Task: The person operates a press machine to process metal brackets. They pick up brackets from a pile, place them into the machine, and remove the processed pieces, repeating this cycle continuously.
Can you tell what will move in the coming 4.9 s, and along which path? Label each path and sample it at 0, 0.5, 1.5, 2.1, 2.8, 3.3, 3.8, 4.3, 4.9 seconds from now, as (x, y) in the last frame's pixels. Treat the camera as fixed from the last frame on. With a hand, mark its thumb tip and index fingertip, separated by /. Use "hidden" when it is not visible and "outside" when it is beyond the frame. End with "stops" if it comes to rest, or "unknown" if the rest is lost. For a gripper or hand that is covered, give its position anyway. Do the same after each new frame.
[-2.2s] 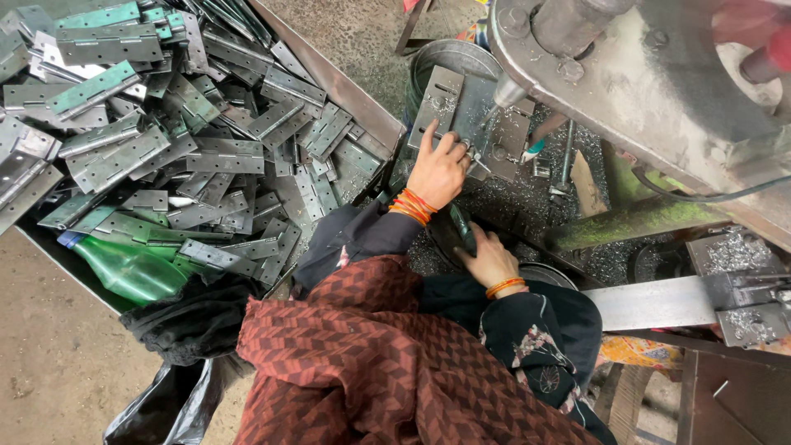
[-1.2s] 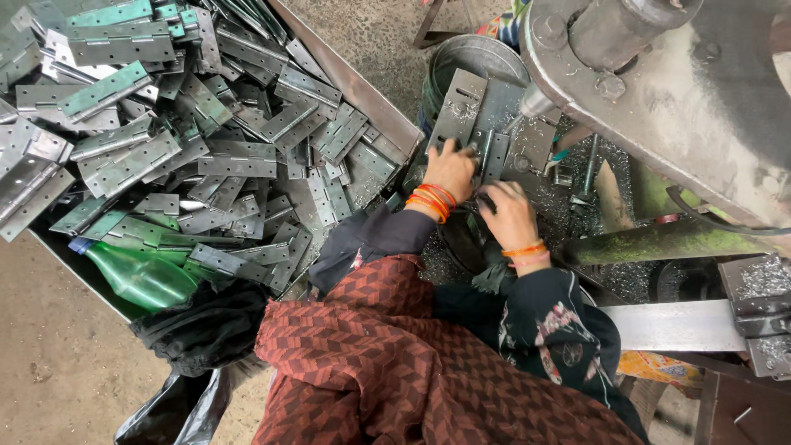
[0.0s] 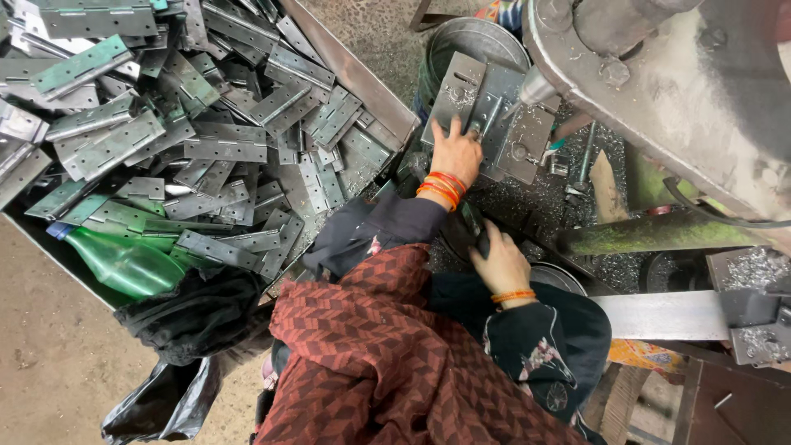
steel hinge with holes: (489, 121) (494, 115) (495, 102) (499, 102) (500, 92) stops
steel hinge with holes: (321, 183) (321, 183) (321, 183) (321, 183) (321, 183) (292, 168) (301, 175) (309, 180) (442, 130)
dark metal press lever: (475, 232) (474, 233) (457, 249) (468, 244) stops
left hand: (473, 153)/(473, 145) (478, 147)/(473, 145) (483, 137)/(478, 136) (486, 148)/(476, 146) (381, 143)/(367, 127) (331, 197)/(299, 184) (325, 193)/(295, 181) (318, 195)/(294, 182) (453, 156)/(449, 138)
right hand: (473, 256)/(488, 225) (470, 253)/(485, 222) (454, 272)/(470, 240) (466, 271)/(480, 239) (465, 264)/(479, 234) stops

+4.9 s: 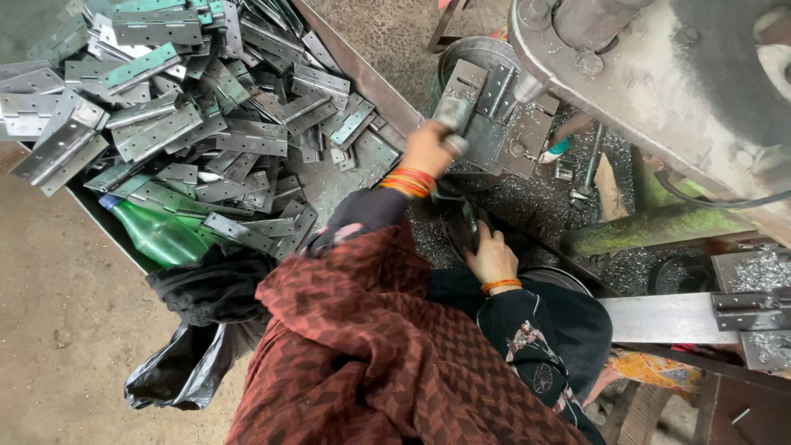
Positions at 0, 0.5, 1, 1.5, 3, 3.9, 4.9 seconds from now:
steel hinge with holes: (450, 121) (487, 137) (492, 123) (492, 113) (494, 98) (490, 98) (481, 139)
left hand: (460, 146)/(456, 130) (477, 167)/(478, 164) (477, 160)/(486, 144) (480, 146)/(475, 142) (482, 130)/(478, 123) (479, 132)/(474, 122) (470, 170)/(470, 161)
right hand: (466, 251)/(482, 219) (471, 244)/(485, 213) (457, 268)/(476, 235) (465, 253)/(481, 226) (460, 251)/(475, 225) (460, 259)/(475, 230) (464, 245)/(480, 217)

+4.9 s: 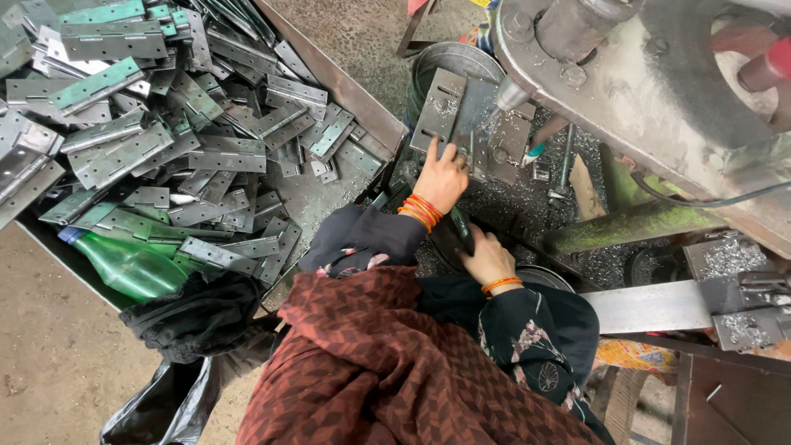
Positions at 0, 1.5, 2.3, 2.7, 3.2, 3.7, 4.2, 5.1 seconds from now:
steel hinge with holes: (472, 148) (469, 136) (471, 123) (471, 117) (474, 114) (472, 114) (477, 115) (484, 102)
left hand: (461, 178)/(460, 169) (453, 167)/(453, 158) (460, 153)/(456, 150) (461, 152)/(456, 150) (464, 153)/(458, 151) (456, 158)/(456, 151) (463, 160)/(461, 150) (422, 140)/(416, 122)
right hand: (458, 252)/(472, 224) (453, 269)/(465, 234) (449, 259)/(469, 228) (466, 252)/(504, 225) (454, 258)/(484, 231) (471, 247)/(499, 218) (487, 247)/(511, 219) (500, 237)/(518, 211)

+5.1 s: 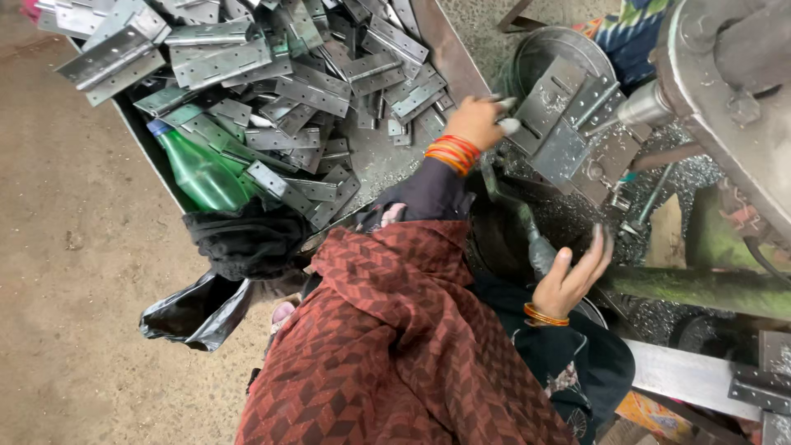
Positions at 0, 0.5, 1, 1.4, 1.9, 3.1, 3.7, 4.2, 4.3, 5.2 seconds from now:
steel hinge with holes: (418, 95) (418, 95) (409, 107) (402, 130) (565, 149) (575, 123) (589, 113) (588, 105) (593, 100) (601, 104)
dark metal press lever: (535, 239) (530, 232) (532, 231) (538, 240) (543, 241) (507, 240) (505, 242) (495, 246) (500, 243) (505, 249)
left hand: (510, 125)/(508, 103) (414, 114)/(412, 102) (401, 129)/(400, 128) (386, 133)/(392, 121) (522, 142)/(517, 111) (534, 163)/(533, 158) (546, 153)/(544, 146) (552, 146)/(546, 140) (549, 151)/(544, 145) (551, 138)/(555, 122)
right hand: (568, 250)/(598, 230) (553, 243)/(577, 221) (551, 243)/(575, 222) (543, 248)/(568, 227) (538, 247)/(563, 224) (492, 268)/(520, 243) (486, 272)/(514, 249) (480, 270)/(507, 248) (483, 268)/(509, 249) (492, 275)/(518, 248)

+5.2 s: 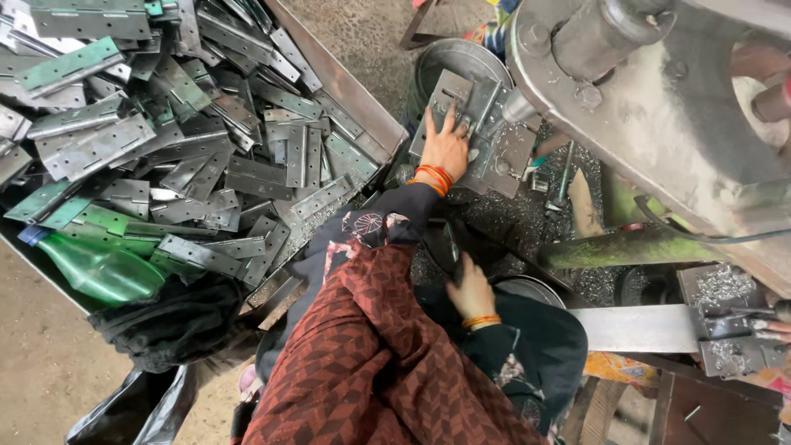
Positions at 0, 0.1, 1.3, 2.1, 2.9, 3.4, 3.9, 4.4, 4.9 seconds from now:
steel hinge with holes: (484, 111) (477, 114) (494, 180) (472, 151) (475, 135) (471, 129) (481, 116) (475, 109) (482, 104)
dark metal press lever: (452, 253) (453, 246) (469, 255) (469, 255) (463, 237) (450, 248) (445, 255) (446, 249) (459, 247)
left hand: (465, 143)/(465, 128) (463, 156)/(460, 141) (476, 161)/(473, 149) (456, 189)/(461, 162) (459, 167)/(456, 164) (460, 161)/(458, 157) (468, 159)/(463, 156) (464, 150)/(458, 141) (437, 143)/(427, 126)
right hand: (448, 281)/(465, 249) (451, 274)/(466, 246) (506, 212)/(520, 195) (469, 219)/(479, 188) (459, 265)/(476, 237) (446, 280)/(464, 247) (436, 283)/(458, 253) (440, 279)/(458, 250) (454, 270)/(472, 242)

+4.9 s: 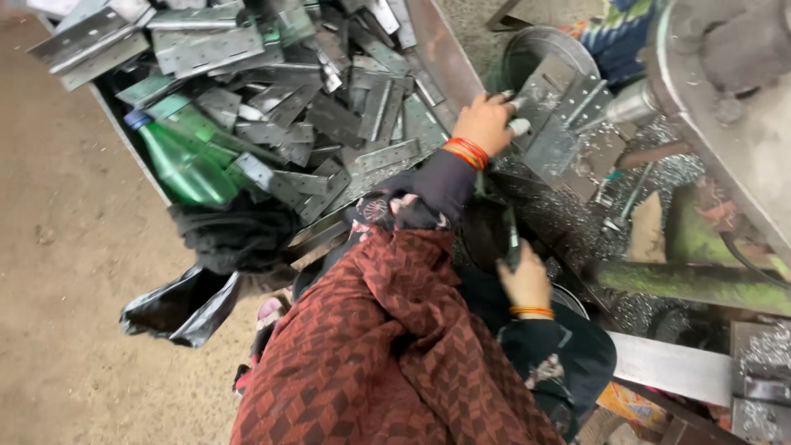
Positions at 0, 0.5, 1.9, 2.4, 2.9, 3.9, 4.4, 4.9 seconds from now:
steel hinge with holes: (381, 109) (378, 109) (551, 151) (568, 132) (569, 118) (581, 106) (588, 102) (571, 124)
dark metal press lever: (512, 241) (513, 233) (515, 230) (501, 243) (512, 229) (496, 243) (490, 249) (505, 234)
left hand: (520, 130)/(514, 109) (374, 130)/(371, 115) (521, 179)/(523, 164) (534, 153)/(539, 145) (536, 149)/(531, 145) (545, 153)/(542, 140) (554, 142)/(552, 124) (535, 163)/(529, 151)
right hand: (499, 263)/(524, 239) (505, 255)/(527, 232) (502, 256)/(526, 225) (485, 267)/(514, 241) (499, 253)/(522, 231) (478, 267)/(503, 247) (474, 269)/(502, 247) (496, 260)/(517, 238)

